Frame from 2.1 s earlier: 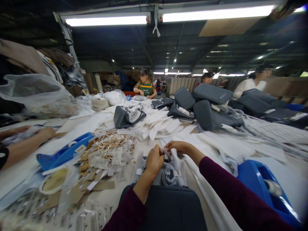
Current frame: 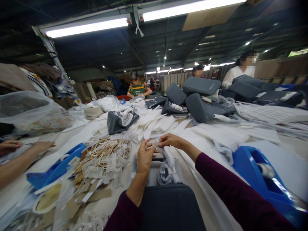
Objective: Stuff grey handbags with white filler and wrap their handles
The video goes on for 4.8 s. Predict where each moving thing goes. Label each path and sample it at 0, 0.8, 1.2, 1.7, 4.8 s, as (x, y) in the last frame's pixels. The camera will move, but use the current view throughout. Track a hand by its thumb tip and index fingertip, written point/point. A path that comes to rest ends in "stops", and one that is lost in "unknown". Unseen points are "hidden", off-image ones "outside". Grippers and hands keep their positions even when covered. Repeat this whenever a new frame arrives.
brown hang tag with string: (156, 143) (155, 142) (172, 139) (169, 137) hidden
left hand: (156, 145)/(150, 140) (153, 152)/(148, 135) (161, 153)/(166, 147) (158, 155)/(164, 154) (154, 157)/(157, 156)
right hand: (160, 147)/(161, 146) (156, 147)/(156, 147) (168, 141)/(168, 141) (165, 137)/(165, 137) unknown

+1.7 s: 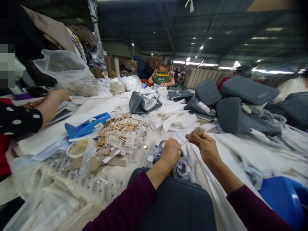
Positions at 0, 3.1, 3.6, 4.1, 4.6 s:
white wrapping strip: hidden (270, 196) (211, 202) (193, 224) outside
left hand: (178, 147)/(184, 149) (173, 147)/(175, 147) (189, 162)/(199, 156) (186, 157)/(193, 153) (177, 148)/(175, 149)

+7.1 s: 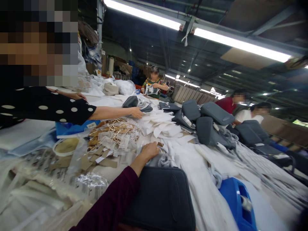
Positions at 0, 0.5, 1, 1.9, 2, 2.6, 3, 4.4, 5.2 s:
white wrapping strip: hidden hidden hidden (161, 151) (162, 150) (156, 171) (156, 177) (154, 182) (156, 179)
left hand: (157, 149)/(156, 148) (159, 154)/(160, 155) (159, 149)/(161, 148) (156, 147)/(157, 144) (157, 147)/(157, 144) (152, 159)/(161, 157) (153, 159)/(160, 157) unknown

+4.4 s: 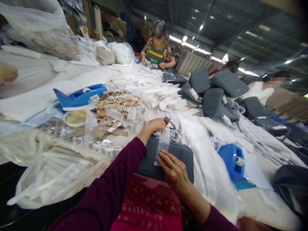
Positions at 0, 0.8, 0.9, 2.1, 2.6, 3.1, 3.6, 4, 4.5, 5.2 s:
white wrapping strip: (163, 146) (165, 145) (163, 151) (162, 159) (161, 156) (162, 155) (163, 157) (165, 153) stops
right hand: (164, 164)/(156, 158) (157, 179)/(156, 164) (161, 186)/(156, 172) (165, 184)/(158, 184) (162, 154)/(162, 156) (162, 153)/(163, 152) (172, 149)/(170, 149) (271, 178)/(268, 177) (261, 170)/(261, 173) (255, 199)/(252, 198)

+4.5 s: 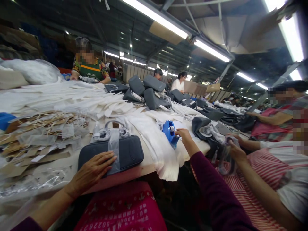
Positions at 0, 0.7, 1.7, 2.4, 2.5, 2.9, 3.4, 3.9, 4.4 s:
grey handbag: (112, 154) (112, 154) (112, 154) (112, 154) (112, 154) (112, 154) (112, 154) (114, 154) (117, 150)
white wrapping strip: (114, 149) (114, 149) (112, 161) (112, 162) (112, 162) (112, 160) (110, 153) (112, 151) (110, 150)
left hand: (111, 168)/(118, 158) (109, 167)/(118, 158) (109, 169)/(114, 157) (109, 168)/(115, 159) (108, 168)/(115, 159) (108, 169)/(115, 159) (106, 170)/(115, 161) (83, 157)/(83, 143) (104, 146)/(104, 137)
right hand: (175, 128)/(177, 130) (180, 146)/(180, 147) unknown

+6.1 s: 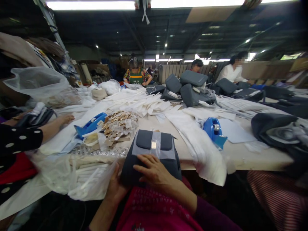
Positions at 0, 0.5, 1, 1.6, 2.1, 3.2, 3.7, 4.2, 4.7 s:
grey handbag: (152, 157) (152, 160) (157, 179) (157, 184) (155, 161) hidden hidden hidden (153, 164)
white wrapping strip: (155, 146) (153, 159) (159, 178) (156, 183) hidden hidden hidden hidden hidden
left hand: (121, 164)/(130, 158) (130, 155)/(134, 156) (135, 192)/(136, 175) (126, 168)/(128, 161) (150, 155)/(152, 155) (134, 138)/(135, 136) (97, 135)/(101, 137) (101, 131)/(103, 133) (98, 130)/(100, 131)
right hand: (142, 176)/(136, 164) (175, 154)/(177, 148) (177, 184)/(184, 165) (175, 159)/(174, 150) (158, 155)/(155, 154) (166, 140)/(161, 138) unknown

